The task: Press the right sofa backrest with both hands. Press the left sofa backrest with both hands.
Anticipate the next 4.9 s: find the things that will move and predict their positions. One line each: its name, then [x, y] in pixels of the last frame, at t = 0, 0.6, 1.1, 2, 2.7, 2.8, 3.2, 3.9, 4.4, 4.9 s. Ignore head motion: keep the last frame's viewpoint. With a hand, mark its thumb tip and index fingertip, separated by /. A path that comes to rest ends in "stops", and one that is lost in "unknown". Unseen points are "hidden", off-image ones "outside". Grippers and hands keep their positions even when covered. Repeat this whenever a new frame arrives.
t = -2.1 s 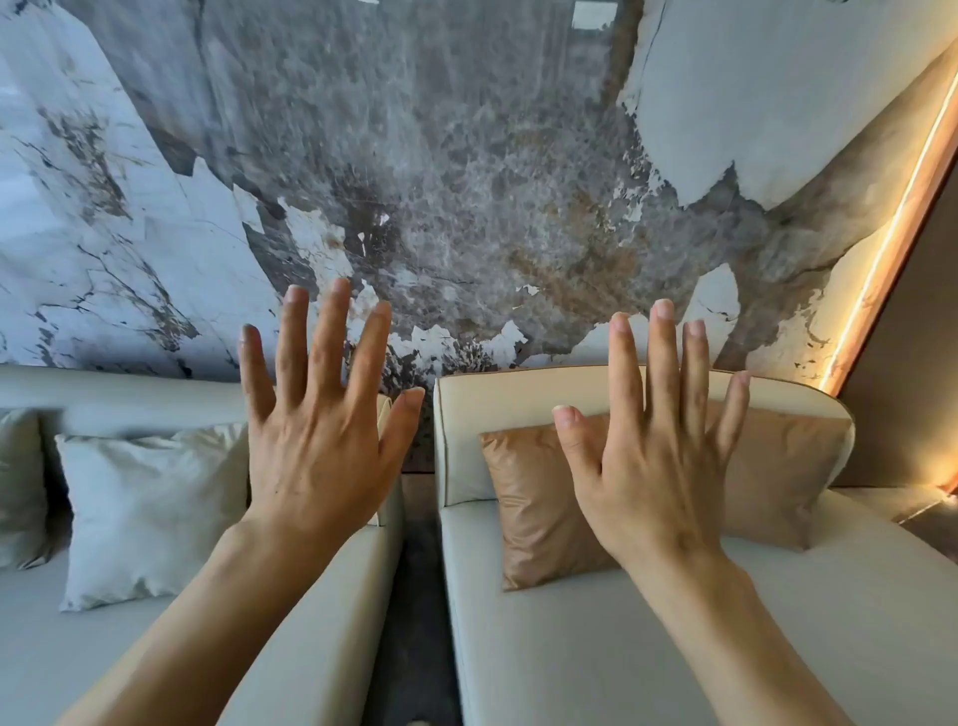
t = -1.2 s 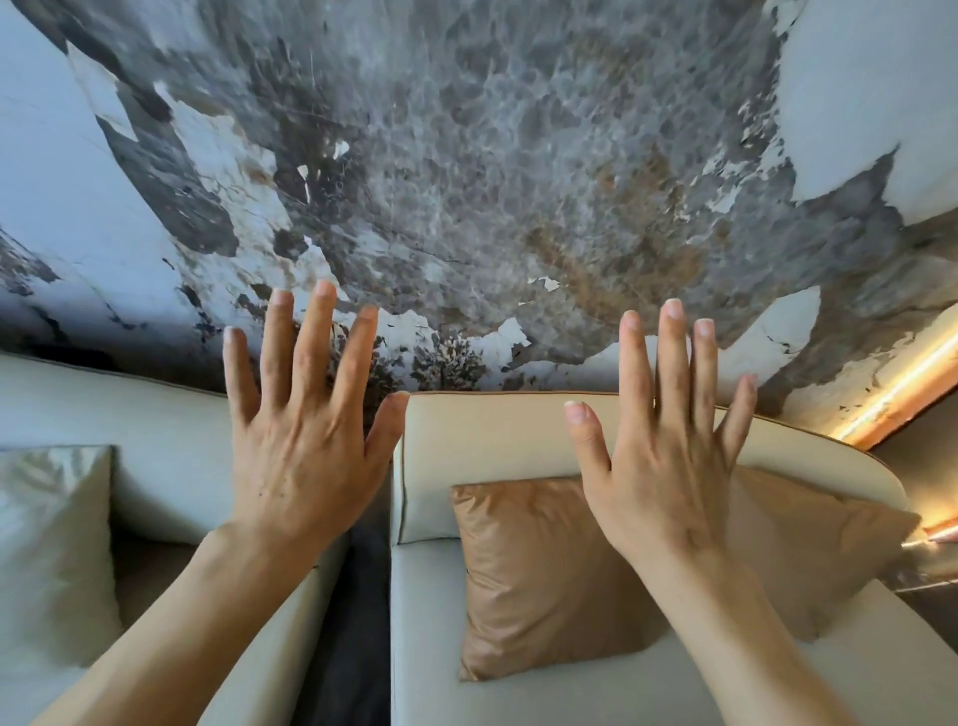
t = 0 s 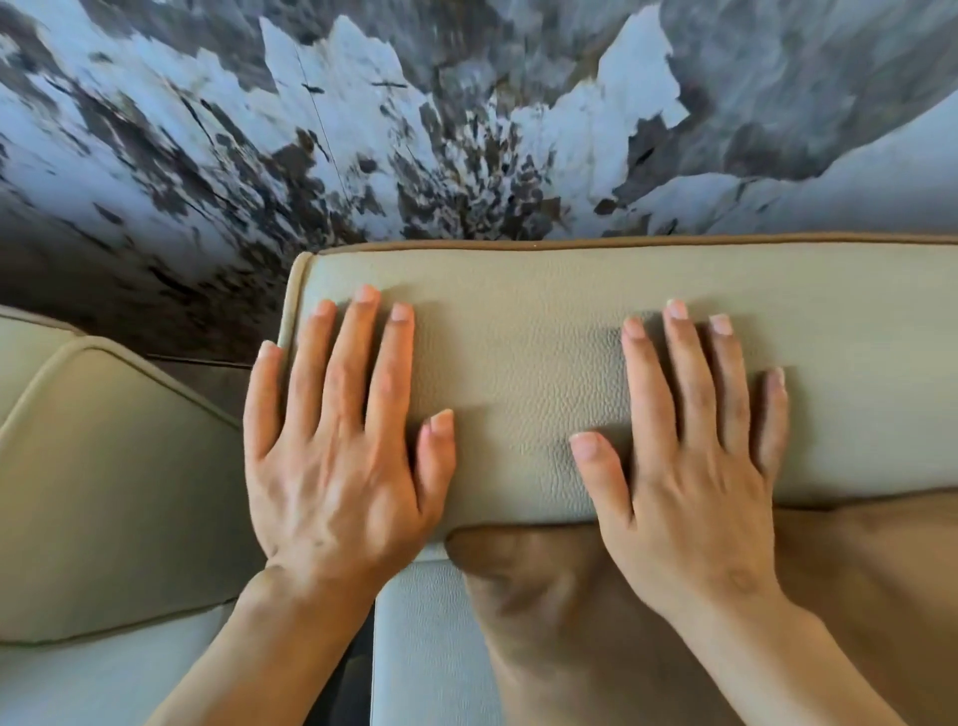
cream leather chaise sofa with brown cushions: [659, 479] [651, 403] [650, 379] [810, 514] stops
left hand: [425, 389]/[380, 298] [469, 237]/[434, 164] [489, 182]/[458, 118] unknown
right hand: [585, 414]/[645, 318] [599, 268]/[658, 196] [607, 216]/[666, 151] unknown

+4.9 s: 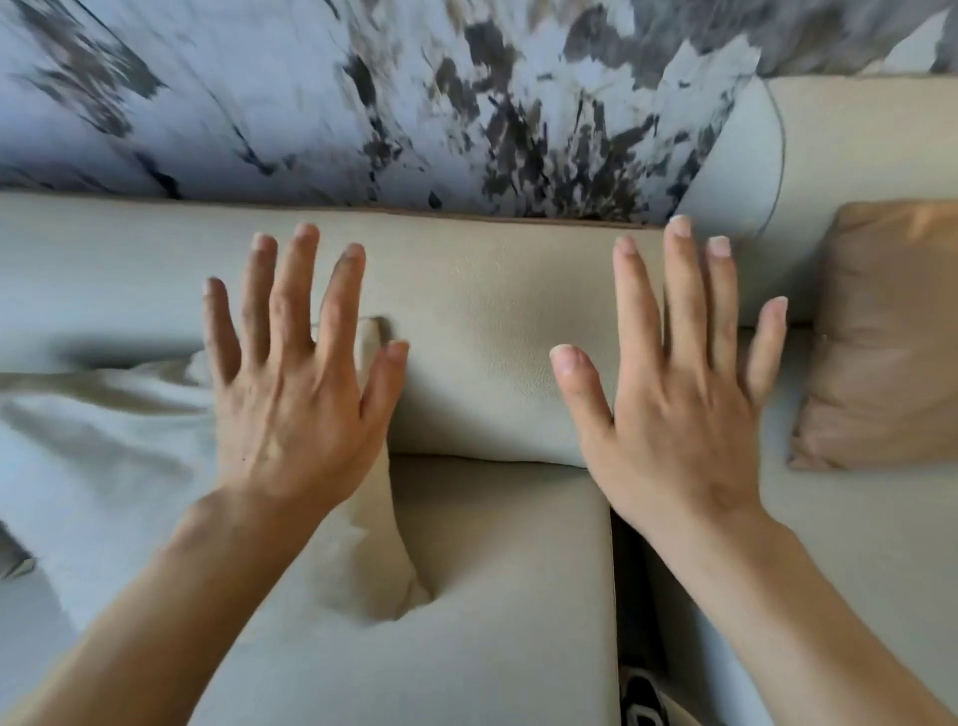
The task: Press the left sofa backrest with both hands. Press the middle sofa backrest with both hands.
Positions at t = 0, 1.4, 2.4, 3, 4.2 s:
curved-arm cream leather sofa with cream cushions: [299, 509] [418, 334] [413, 352] [190, 466] [190, 466]
left hand: [385, 340]/[340, 251] [445, 168]/[413, 128] [444, 150]/[412, 111] [472, 131]/[424, 52] unknown
right hand: [571, 341]/[637, 243] [525, 171]/[551, 122] [520, 148]/[545, 101] [542, 98]/[576, 6] unknown

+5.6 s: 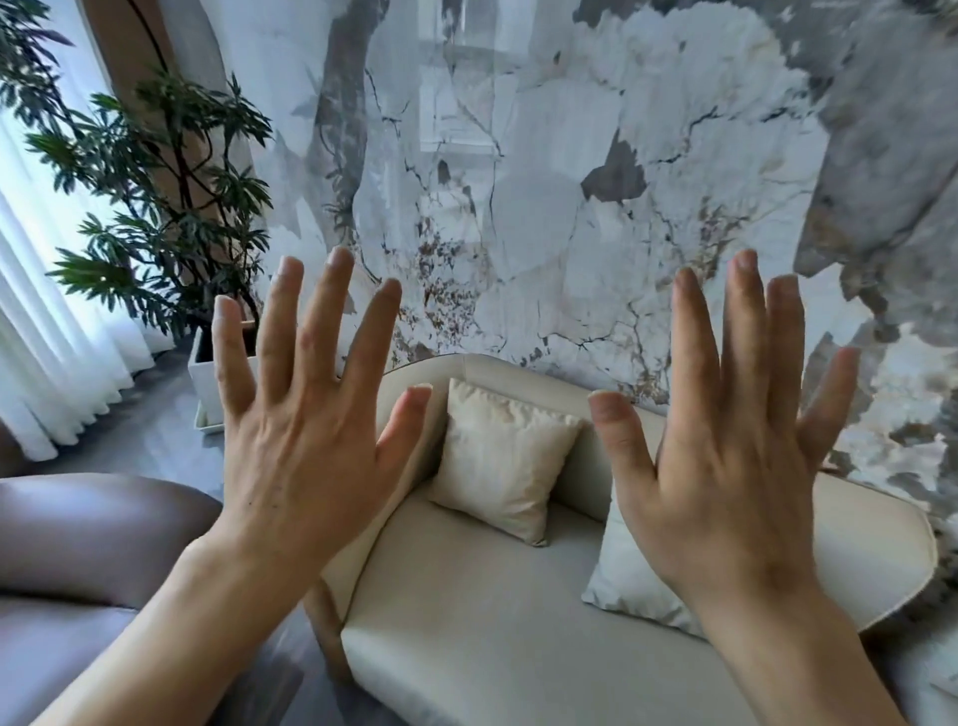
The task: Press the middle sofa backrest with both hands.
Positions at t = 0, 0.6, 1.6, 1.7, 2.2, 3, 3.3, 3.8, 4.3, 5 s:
curved-arm cream leather sofa with cream cushions: [569, 576] [569, 576] [569, 576] [569, 576] [569, 576] [499, 496] [501, 492] [507, 473] [514, 476] [540, 541]
left hand: [409, 375]/[371, 277] [336, 271]/[313, 210] [391, 247]/[389, 216] [398, 255]/[396, 226] [466, 345]/[467, 324] [485, 382]/[484, 366] [488, 380]/[487, 363] [499, 368]/[499, 352] [502, 363]/[502, 351] [455, 313]/[457, 295]
right hand: [610, 382]/[694, 277] [434, 268]/[489, 211] [441, 248]/[474, 224] [442, 253]/[473, 230] [498, 341]/[522, 328] [504, 390]/[524, 378] [507, 388]/[526, 373] [517, 375]/[536, 363] [517, 371]/[536, 362] [481, 313]/[504, 299]

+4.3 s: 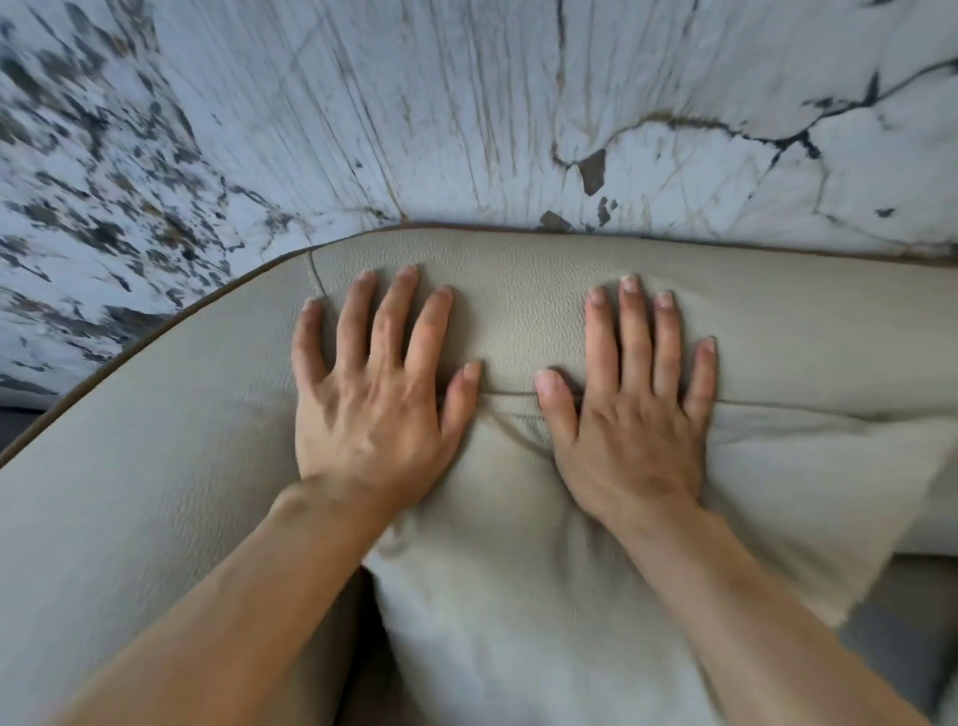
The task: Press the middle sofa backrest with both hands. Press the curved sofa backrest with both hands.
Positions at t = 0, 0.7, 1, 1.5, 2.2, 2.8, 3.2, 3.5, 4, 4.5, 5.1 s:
curved-arm cream leather sofa with cream cushions: [539, 509] [710, 701] [710, 701] [710, 701] [710, 701] [710, 701] [710, 701] [710, 701] [710, 701] [551, 678] [601, 702]

